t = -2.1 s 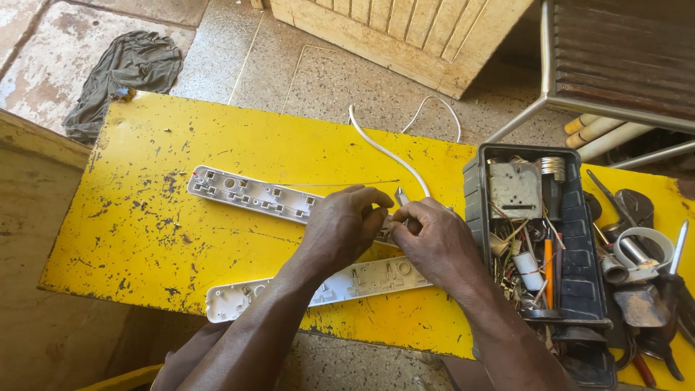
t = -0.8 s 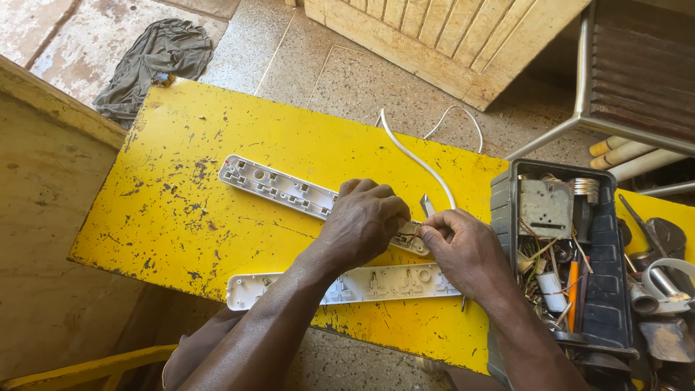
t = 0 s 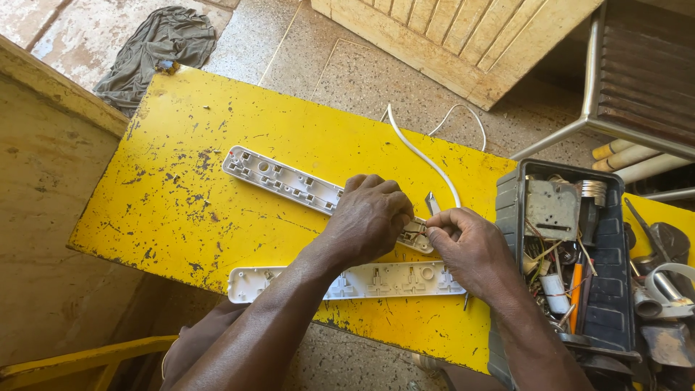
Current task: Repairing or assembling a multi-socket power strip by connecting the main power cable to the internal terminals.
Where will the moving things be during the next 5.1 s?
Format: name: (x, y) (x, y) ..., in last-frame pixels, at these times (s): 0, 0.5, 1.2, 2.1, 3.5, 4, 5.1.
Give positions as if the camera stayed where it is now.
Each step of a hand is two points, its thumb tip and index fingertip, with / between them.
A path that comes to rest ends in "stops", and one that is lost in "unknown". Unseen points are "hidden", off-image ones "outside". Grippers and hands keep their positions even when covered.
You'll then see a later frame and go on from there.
long thin brass contact strip: (417, 222) (416, 217) (419, 209) (416, 212) (310, 196) (309, 200) (314, 207)
left hand: (408, 215)/(414, 215) (405, 211)/(410, 211) (402, 207)/(410, 206) (404, 201)/(414, 201) (415, 206)/(419, 212) (392, 194)/(408, 183) (402, 218)/(409, 223)
right hand: (430, 233)/(428, 226) (420, 235)/(425, 231) (429, 214)/(431, 217) (428, 214)/(424, 213) (414, 227)/(419, 223) (425, 226)/(423, 223) (420, 226)/(420, 225)

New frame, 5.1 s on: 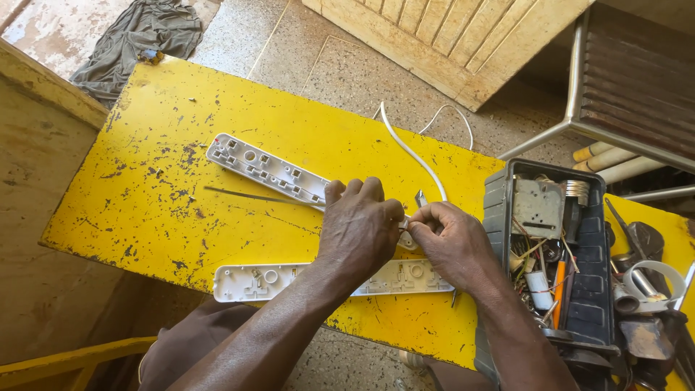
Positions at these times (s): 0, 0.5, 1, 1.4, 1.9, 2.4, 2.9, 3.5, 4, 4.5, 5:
long thin brass contact strip: (304, 203) (307, 213) stops
left hand: (392, 215)/(399, 220) (401, 220)/(403, 216) (406, 216)/(406, 212) (405, 213)/(407, 212) (410, 221)/(410, 213) (408, 216)/(408, 213) (406, 216)/(407, 215) (402, 213)/(403, 215) (410, 221)/(413, 215) (404, 215)/(406, 217) (391, 211)/(401, 205)
right hand: (410, 223)/(410, 222) (416, 224)/(412, 223) (410, 227)/(410, 224) (415, 224)/(414, 222) (417, 225)/(414, 223) (415, 226)/(414, 224) (411, 219)/(412, 217) (422, 224)/(416, 220) (420, 222)/(416, 221) (422, 221)/(416, 218) (434, 221)/(422, 209)

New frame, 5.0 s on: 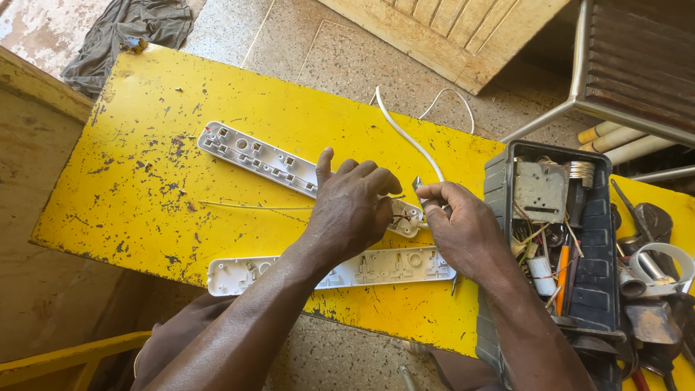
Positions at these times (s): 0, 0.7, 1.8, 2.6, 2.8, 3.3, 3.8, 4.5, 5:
long thin brass contact strip: (300, 207) (303, 188) (304, 188) (304, 186) (305, 185) (305, 184) (305, 185) (305, 191) (306, 182)
left hand: (387, 199)/(397, 193) (396, 207)/(400, 200) (404, 209)/(404, 209) (405, 210)/(405, 207) (402, 210)/(402, 207) (406, 205)/(402, 205) (401, 202)/(398, 205) (389, 197)/(399, 199) (395, 196)/(402, 198)
right hand: (431, 209)/(419, 197) (412, 212)/(402, 205) (415, 201)/(417, 216) (413, 210)/(412, 201) (417, 209)/(411, 205) (418, 207)/(414, 207) (415, 207)/(412, 208) (421, 209)/(412, 208) (423, 210)/(414, 208)

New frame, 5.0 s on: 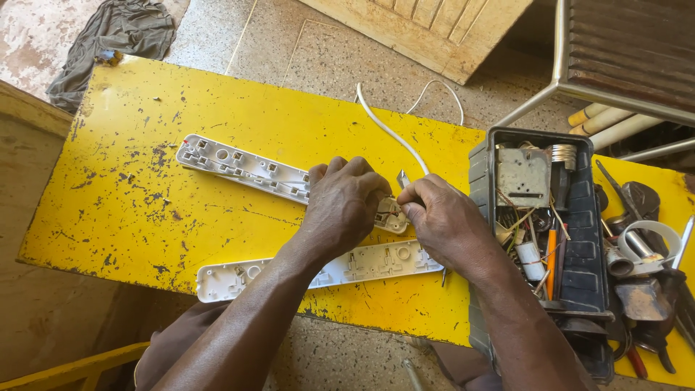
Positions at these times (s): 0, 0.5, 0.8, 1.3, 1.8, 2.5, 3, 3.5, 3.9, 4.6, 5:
long thin brass contact strip: (289, 184) (290, 183) (290, 183) (292, 184) (293, 184) (297, 176) (305, 165) stops
left hand: (379, 192)/(388, 194) (382, 196)/(393, 197) (383, 198)/(392, 198) (384, 201)/(393, 201) (384, 202)/(395, 202) (381, 200)/(390, 201) (384, 202)/(392, 203) (386, 207)/(393, 203) stops
right hand: (408, 204)/(399, 203) (410, 204)/(401, 203) (408, 204)/(400, 201) (406, 203)/(401, 203) (409, 205)/(399, 203) (410, 204)/(397, 203) (411, 204)/(398, 203) (412, 204)/(398, 202) (411, 202)/(398, 202) (412, 200)/(398, 178) (417, 214)/(401, 174)

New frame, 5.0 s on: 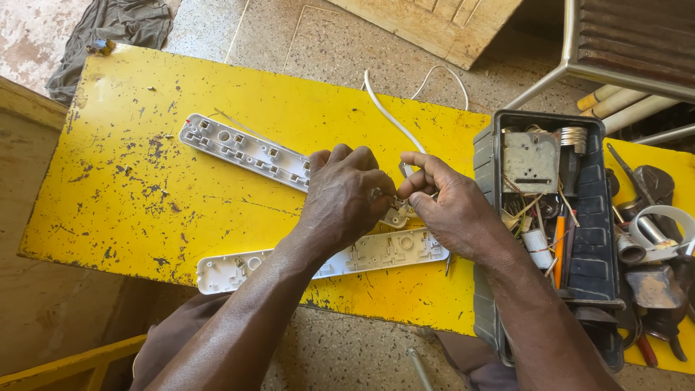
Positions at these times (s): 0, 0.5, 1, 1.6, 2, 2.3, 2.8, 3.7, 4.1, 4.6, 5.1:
long thin brass contact strip: (300, 155) (305, 155) hidden hidden hidden hidden (307, 159) (335, 141) (348, 132) (394, 110) (405, 142)
left hand: (387, 197)/(393, 194) (389, 194)/(392, 196) (396, 197)/(395, 196) (393, 201)/(393, 201) (385, 202)/(385, 206) (393, 200)/(386, 203) (396, 198)/(390, 197) (393, 202)/(391, 202) (394, 204)/(389, 208) (380, 202)/(377, 209) (386, 204)/(388, 200)
right hand: (418, 202)/(401, 161) (416, 202)/(413, 150) (415, 205)/(404, 171) (416, 190)/(400, 186) (404, 212)/(399, 205) (406, 209)/(397, 203) (406, 207)/(395, 201) (395, 166)/(395, 191) (382, 179)/(373, 191) (382, 173)/(387, 181) (397, 181)/(393, 162)

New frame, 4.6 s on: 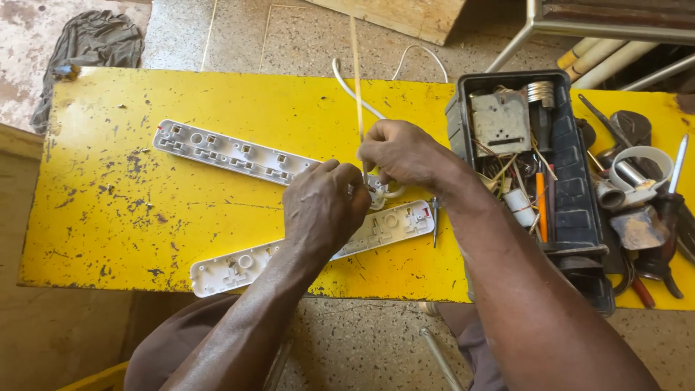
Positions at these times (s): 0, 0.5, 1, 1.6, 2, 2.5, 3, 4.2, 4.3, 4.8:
long thin brass contact strip: (357, 92) (373, 122) (396, 102) (426, 75) (409, 83) (403, 84) (406, 83) (406, 84) (403, 84) (401, 85)
left hand: (358, 184)/(357, 192) (363, 185)/(366, 182) (368, 188)/(364, 184) (377, 188)/(361, 180) (367, 179)/(362, 180) (356, 187)/(359, 182) (367, 179)/(367, 183) (367, 184)/(365, 185) (367, 184)/(365, 187) (361, 176)/(368, 175)
right hand: (354, 155)/(362, 164) (370, 162)/(366, 144) (364, 154)/(364, 146) (380, 156)/(370, 150) (379, 154)/(371, 149) (380, 154)/(372, 151) (382, 153)/(372, 148) (374, 151)/(369, 148) (375, 154)/(370, 150) (378, 158)/(370, 152)

